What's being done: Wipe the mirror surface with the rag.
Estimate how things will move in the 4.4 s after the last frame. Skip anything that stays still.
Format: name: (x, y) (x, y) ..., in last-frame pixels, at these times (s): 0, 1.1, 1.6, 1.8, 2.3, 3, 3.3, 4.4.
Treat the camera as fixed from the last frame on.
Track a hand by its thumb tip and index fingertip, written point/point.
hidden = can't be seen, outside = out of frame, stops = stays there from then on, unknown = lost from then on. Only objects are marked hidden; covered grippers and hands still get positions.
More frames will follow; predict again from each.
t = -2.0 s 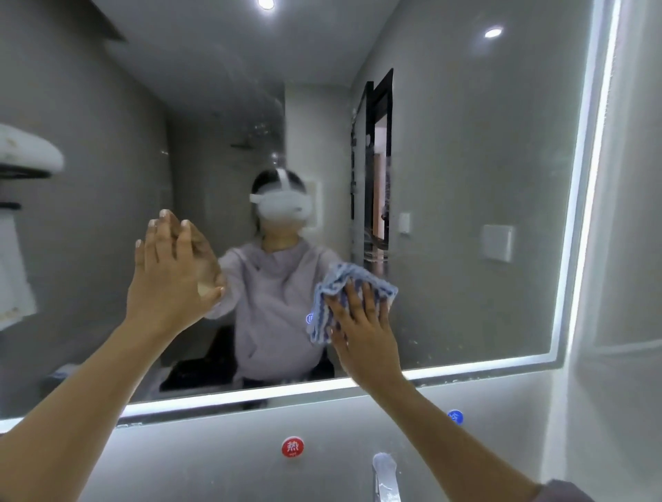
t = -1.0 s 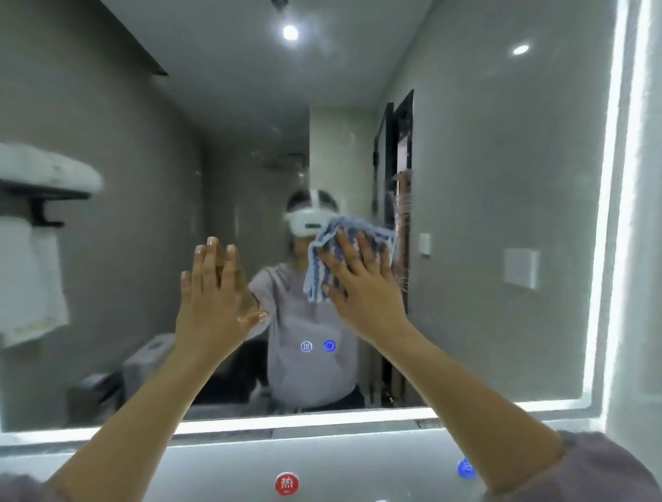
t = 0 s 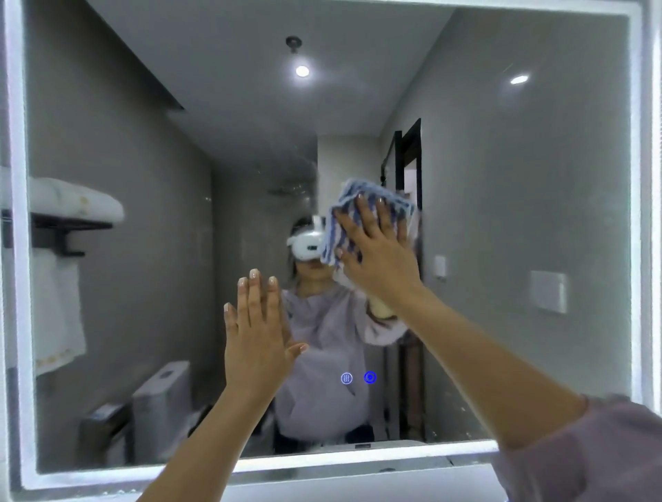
blue and white striped rag: (368, 220) (388, 153) (336, 212) (372, 152) (294, 207) (246, 192) (321, 133) (331, 184)
right hand: (339, 244)/(343, 204) (358, 177)/(370, 136) (320, 244)/(311, 209) (348, 176)/(354, 133) (280, 233)/(264, 200) (228, 221)/(212, 185) (297, 153)/(295, 114) (302, 213)/(301, 174)

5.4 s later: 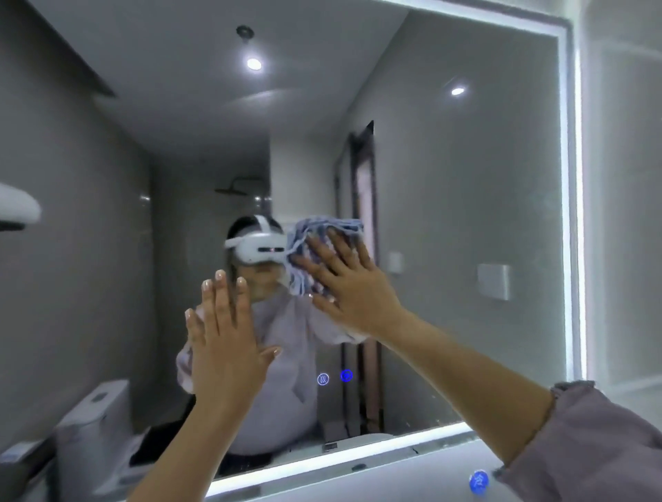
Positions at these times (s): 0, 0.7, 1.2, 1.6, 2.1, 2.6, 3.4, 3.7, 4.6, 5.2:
blue and white striped rag: (325, 255) (342, 273) (332, 311) (409, 174) (372, 190) (439, 186) (422, 166) (467, 148) (413, 167) (500, 147)
left hand: (279, 358)/(238, 287) (272, 365)/(238, 288) (264, 362)/(228, 288) (255, 353)/(220, 291) (266, 363)/(228, 290) (379, 283)/(325, 225) (370, 290)/(323, 230) stops
right hand: (308, 287)/(299, 251) (324, 301)/(315, 266) (338, 347)/(316, 323) (387, 196)/(385, 160) (359, 218)/(345, 186) (420, 204)/(416, 171) (405, 185)/(408, 144) (447, 153)/(456, 122) (392, 185)/(391, 143) (477, 155)/(490, 123)

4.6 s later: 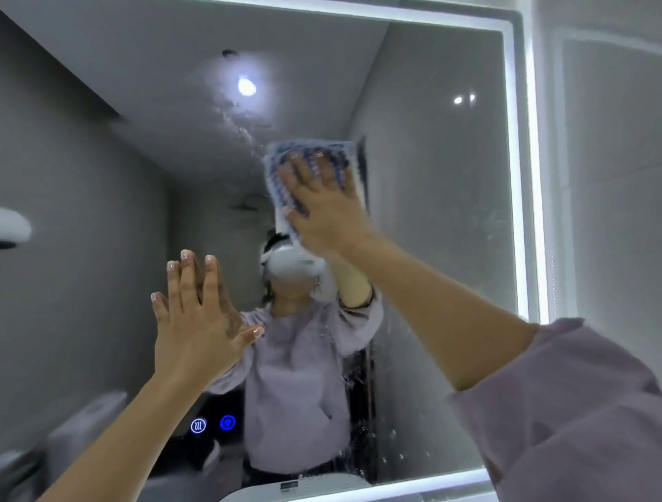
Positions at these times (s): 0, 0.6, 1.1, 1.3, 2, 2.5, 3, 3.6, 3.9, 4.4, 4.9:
blue and white striped rag: (311, 183) (428, 158) (396, 235) (415, 194) (385, 232) (361, 352) (364, 223) (327, 377) (353, 244) (324, 422) (329, 377)
right hand: (286, 204)/(284, 158) (401, 167)/(416, 131) (378, 257)/(375, 215) (384, 210)/(394, 168) (359, 253)/(365, 211) (342, 380)/(332, 341) (335, 246)/(346, 203) (321, 404)/(302, 370) (324, 265)/(330, 227) (307, 455)/(293, 416) (302, 407)/(305, 363)

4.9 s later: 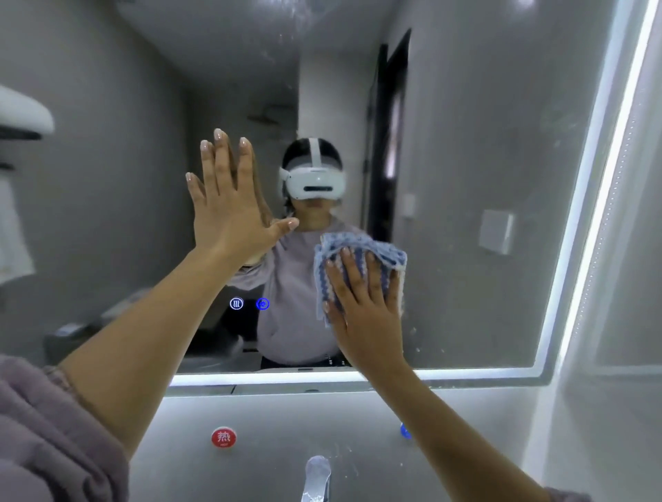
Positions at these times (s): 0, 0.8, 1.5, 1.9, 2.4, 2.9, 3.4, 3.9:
blue and white striped rag: (359, 275) (368, 274) (389, 337) (346, 341) (449, 332) (318, 345) (478, 329) (405, 341)
right hand: (331, 300)/(336, 260) (338, 289)/(350, 255) (369, 359)/(378, 319) (327, 363)/(326, 324) (429, 343)/(451, 320) (292, 378)/(290, 338) (451, 338)/(477, 317) (377, 364)/(385, 326)

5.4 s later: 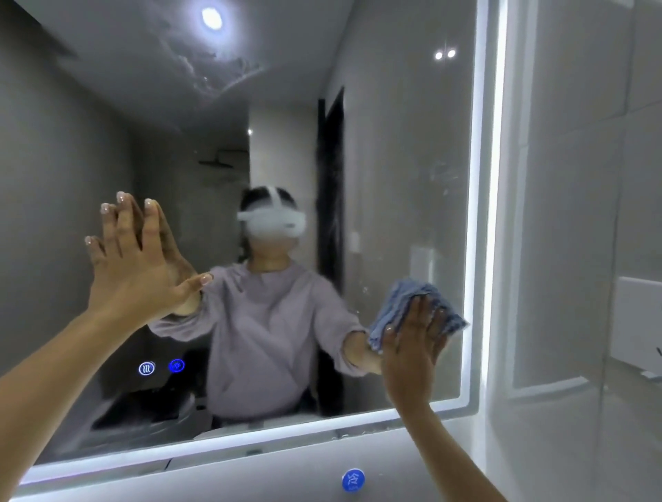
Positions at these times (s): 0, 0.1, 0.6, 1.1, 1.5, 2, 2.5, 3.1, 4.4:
blue and white striped rag: (416, 316) (374, 331) (446, 293) (322, 344) (412, 305) (312, 364) (343, 326) (342, 315) (373, 236)
right hand: (404, 315)/(432, 290) (346, 351)/(361, 314) (425, 294)/(454, 275) (293, 367)/(308, 327) (386, 307)/(423, 286) (271, 389)/(292, 345) (306, 293)/(358, 294) (299, 314)/(335, 292) (346, 250)/(358, 213)

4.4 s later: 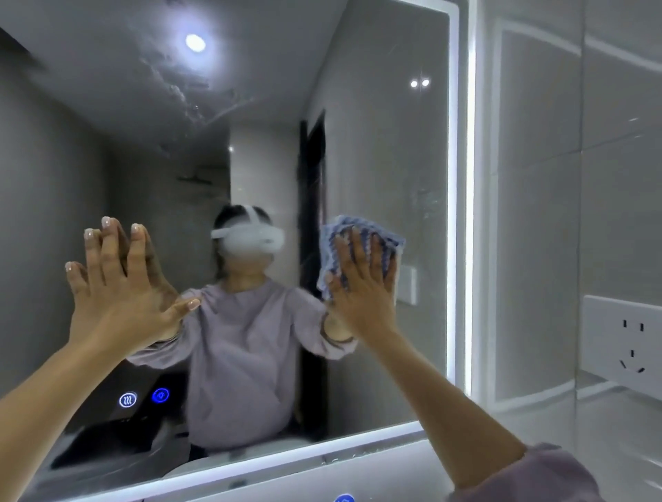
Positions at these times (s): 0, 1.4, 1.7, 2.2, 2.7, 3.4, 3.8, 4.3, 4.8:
blue and white striped rag: (360, 258) (373, 264) (306, 271) (445, 200) (326, 194) (449, 192) (276, 181) (433, 170) (370, 244)
right hand: (334, 271)/(345, 235) (351, 270)/(362, 233) (279, 292)/(273, 259) (426, 203)/(443, 180) (304, 217)/(299, 180) (430, 194)/(445, 168) (253, 205)/(247, 169) (414, 172)/(424, 144) (354, 263)/(352, 226)

